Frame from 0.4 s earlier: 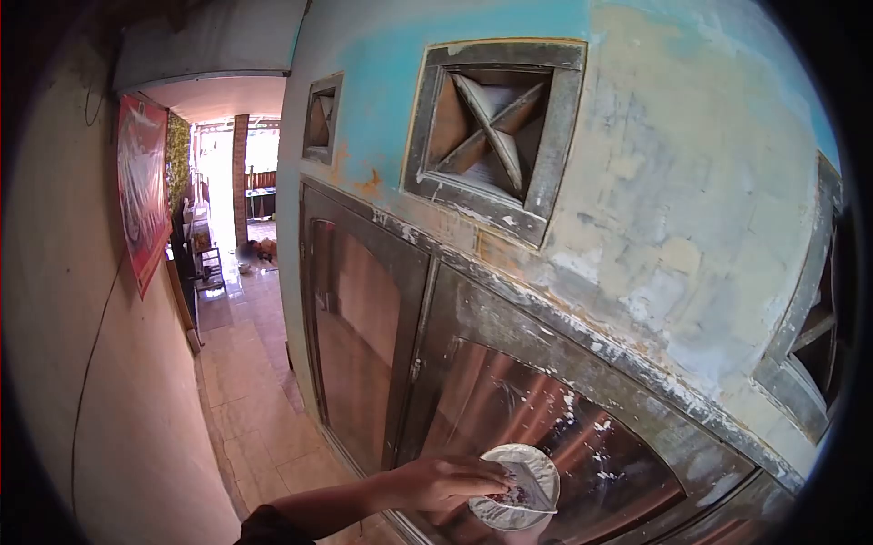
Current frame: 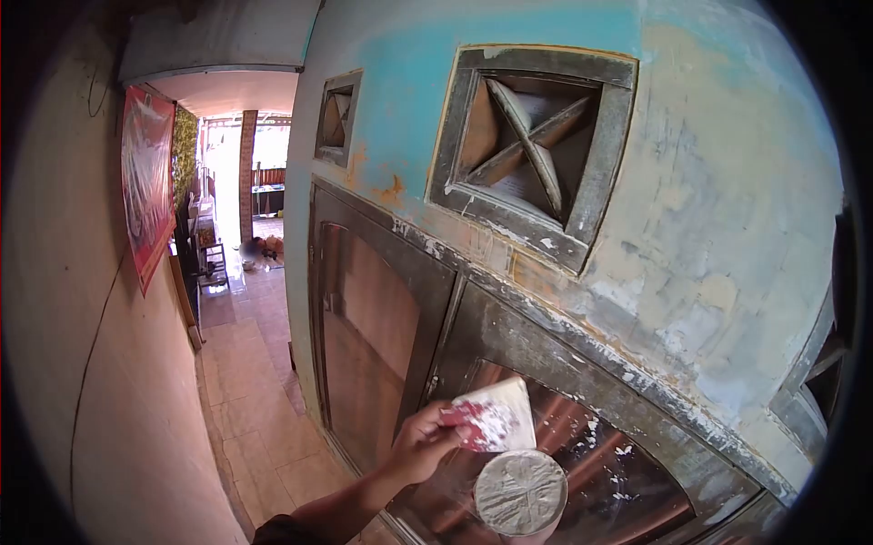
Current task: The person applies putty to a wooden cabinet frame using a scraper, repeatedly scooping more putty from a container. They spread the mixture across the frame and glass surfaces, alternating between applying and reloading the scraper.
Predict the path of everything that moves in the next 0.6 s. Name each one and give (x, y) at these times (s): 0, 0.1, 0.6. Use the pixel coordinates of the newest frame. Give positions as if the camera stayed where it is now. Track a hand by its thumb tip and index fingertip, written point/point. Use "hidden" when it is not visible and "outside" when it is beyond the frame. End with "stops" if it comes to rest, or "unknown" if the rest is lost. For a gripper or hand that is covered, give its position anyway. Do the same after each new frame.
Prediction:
red putty scraper: (492, 417) (470, 391) (386, 285)
left hand: (463, 430)/(468, 412) (445, 407)/(448, 387) (374, 306)/(373, 288)

